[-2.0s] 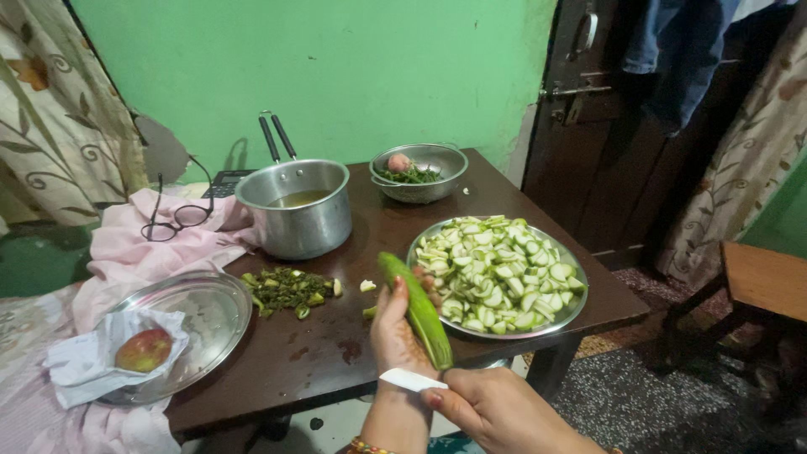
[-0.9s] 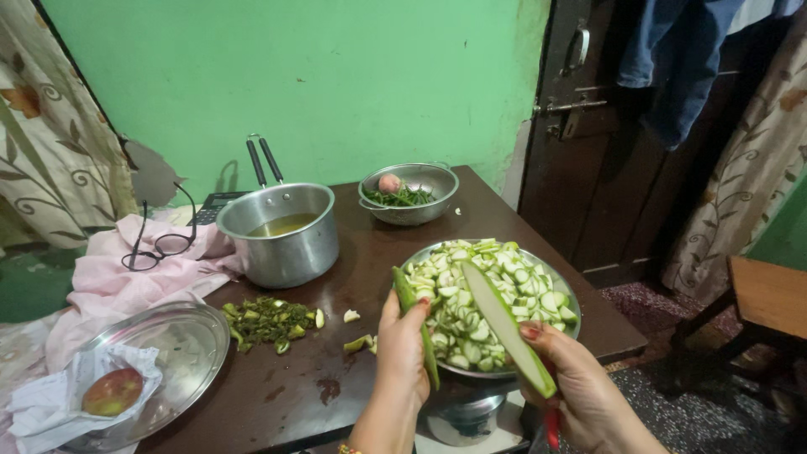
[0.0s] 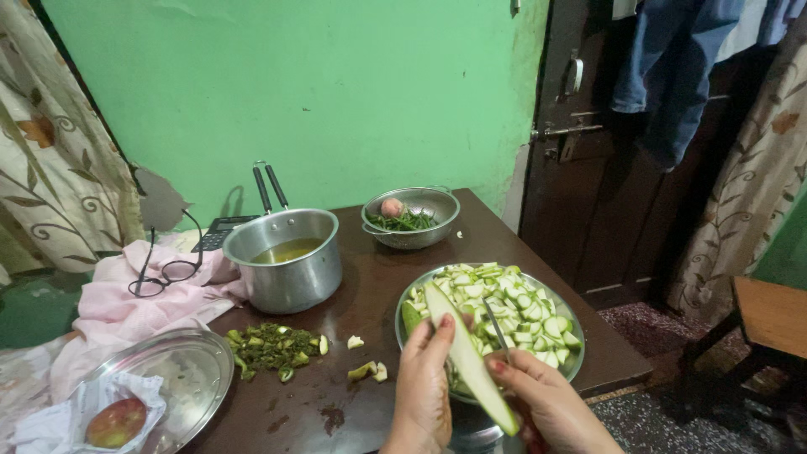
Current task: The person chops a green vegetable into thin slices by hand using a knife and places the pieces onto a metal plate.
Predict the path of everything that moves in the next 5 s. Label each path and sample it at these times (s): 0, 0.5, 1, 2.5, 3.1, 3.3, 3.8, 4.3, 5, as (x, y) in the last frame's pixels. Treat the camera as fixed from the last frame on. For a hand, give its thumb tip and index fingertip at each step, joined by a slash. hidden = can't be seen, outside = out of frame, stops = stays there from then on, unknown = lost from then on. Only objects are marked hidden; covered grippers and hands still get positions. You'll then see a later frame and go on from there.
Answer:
red-handled knife: (502, 343) (494, 316) (479, 318) (458, 315) (459, 316) (453, 316) (451, 319) (447, 322) (441, 324)
green gourd half: (469, 357) (458, 339) (466, 342) (444, 334) (440, 337) (444, 337) (440, 341) stops
left hand: (445, 325)/(462, 319) (465, 353)/(451, 309) (472, 358)/(460, 323) (441, 353)/(436, 319) (439, 354)/(434, 321) (441, 358)/(438, 321) (442, 357)/(439, 322) (441, 356)/(433, 324) (442, 358)/(434, 326)
right hand: (498, 364)/(483, 366) (499, 326)/(500, 357) (484, 336)/(481, 364) (460, 333)/(460, 359) (464, 330)/(458, 360) (458, 336)/(460, 363) (459, 334)/(461, 369) (452, 341)/(458, 372) (448, 344)/(458, 372)

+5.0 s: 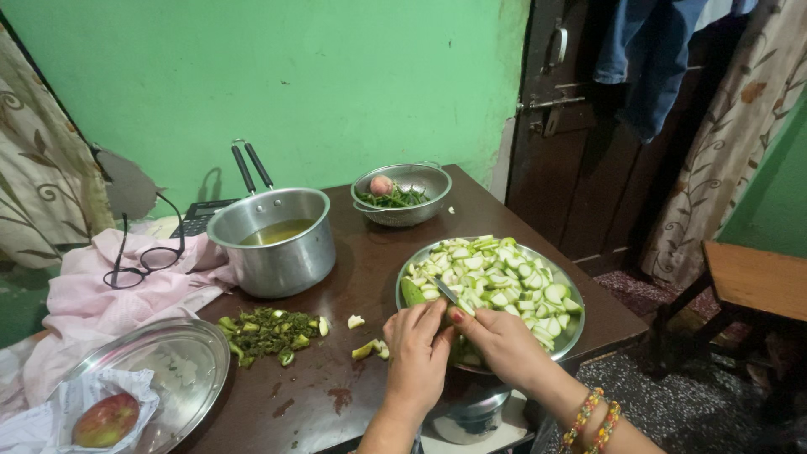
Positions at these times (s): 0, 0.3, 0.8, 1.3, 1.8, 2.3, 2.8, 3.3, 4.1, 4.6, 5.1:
red-handled knife: (449, 296) (453, 298) (460, 293) (495, 332) (463, 295) (456, 293) stops
right hand: (458, 316)/(467, 343) (459, 313)/(473, 344) (472, 302)/(472, 339) (491, 289)/(498, 333) (466, 314)/(470, 337) (463, 313)/(469, 345) (465, 308)/(475, 342) (459, 317)/(470, 339) (458, 317)/(476, 342) (464, 312)/(475, 341) (457, 316)/(476, 341)

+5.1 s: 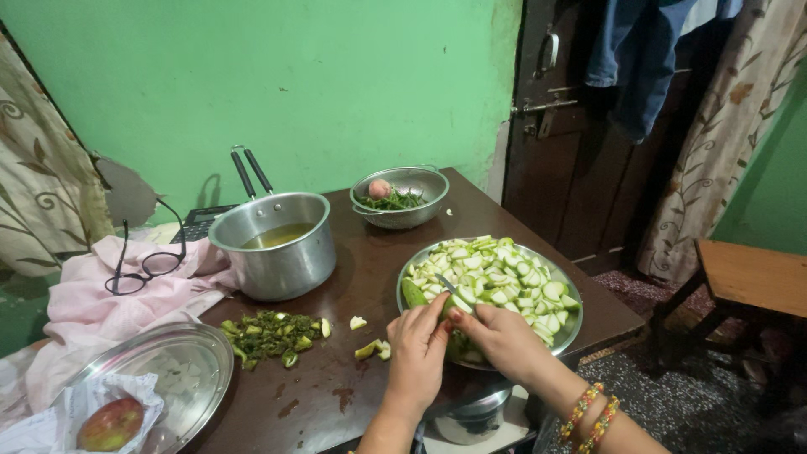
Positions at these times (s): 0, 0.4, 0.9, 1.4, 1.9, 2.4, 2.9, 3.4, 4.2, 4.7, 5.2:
red-handled knife: (455, 293) (444, 296) (451, 291) (454, 288) (458, 287) (502, 260) (473, 296) (458, 295) (455, 300) (462, 293) (452, 302)
green gourd half: (450, 309) (443, 314) (452, 311) (444, 314) (443, 312) (433, 304) (454, 314) (464, 316) (452, 319) (458, 311) (448, 319)
left hand: (448, 325)/(447, 295) (446, 324)/(438, 301) (448, 333)/(447, 293) (453, 321)/(437, 309) (452, 324)/(433, 310) (437, 313)/(421, 304) (455, 328)/(453, 303) (458, 333)/(456, 307) (455, 327)/(452, 307) (452, 331)/(451, 302) (453, 327)/(446, 309)
right hand: (457, 314)/(475, 338) (456, 314)/(464, 337) (456, 314)/(474, 335) (462, 303)/(474, 337) (464, 302)/(478, 338) (508, 277)/(519, 283) (468, 319)/(486, 335) (464, 326)/(486, 345) (466, 319)/(481, 348) (464, 320)/(482, 338) (465, 316)/(472, 344)

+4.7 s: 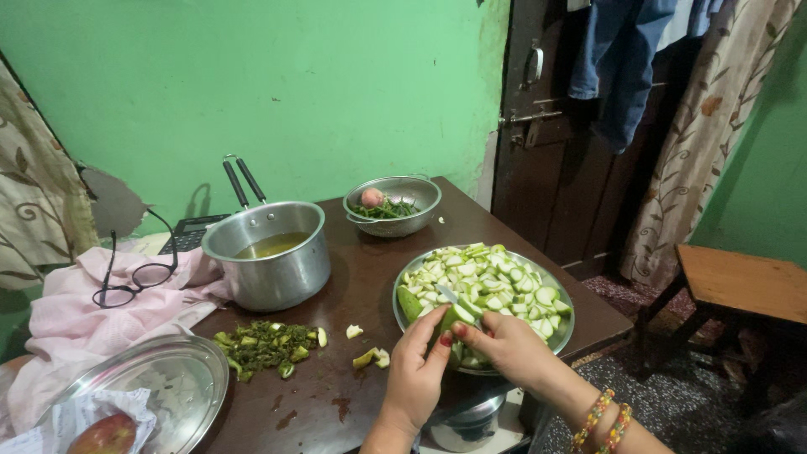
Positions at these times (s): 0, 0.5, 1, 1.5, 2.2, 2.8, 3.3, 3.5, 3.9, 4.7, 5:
red-handled knife: (455, 300) (445, 309) (460, 307) (440, 311) (444, 301) (450, 302) (449, 301) (453, 299) (456, 307) (454, 306) (449, 307)
left hand: (447, 338)/(445, 310) (447, 334)/(440, 317) (446, 338)/(447, 306) (443, 333)/(440, 330) (448, 332)/(437, 310) (453, 334)/(445, 313) (454, 335)/(444, 319) (451, 334)/(444, 316) (453, 340)/(454, 317) stops
right hand: (458, 327)/(475, 345) (458, 324)/(466, 351) (454, 330)/(471, 346) (456, 328)/(471, 354) (459, 320)/(472, 348) (465, 318)/(457, 341) (466, 313)/(464, 349) (470, 309)/(478, 349) (460, 330)/(467, 348) (460, 325)/(474, 351) (456, 332)/(473, 349)

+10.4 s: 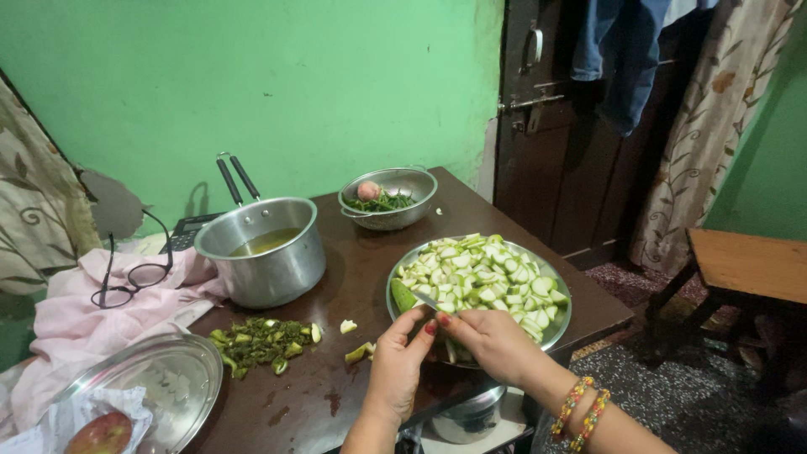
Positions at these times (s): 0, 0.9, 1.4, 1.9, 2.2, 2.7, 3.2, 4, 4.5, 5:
red-handled knife: (430, 303) (487, 263) (456, 272) (449, 284) (442, 289) (443, 289) (434, 290) (442, 284) (434, 290) (449, 286)
green gourd half: (432, 317) (423, 278) (437, 296) (444, 299) (440, 301) (443, 302) (441, 304) (442, 300) (433, 303) (444, 301)
left hand: (433, 326)/(439, 310) (419, 288)/(417, 268) (424, 301)/(434, 288) (427, 307)/(440, 295) stops
right hand: (445, 320)/(453, 341) (505, 290)/(496, 252) (469, 294)/(469, 300) (442, 310)/(464, 316) (438, 308)/(466, 323) (440, 310)/(467, 320) (437, 311)/(466, 332) (440, 310)/(464, 317) (439, 305)/(458, 327) (441, 313)/(471, 319)

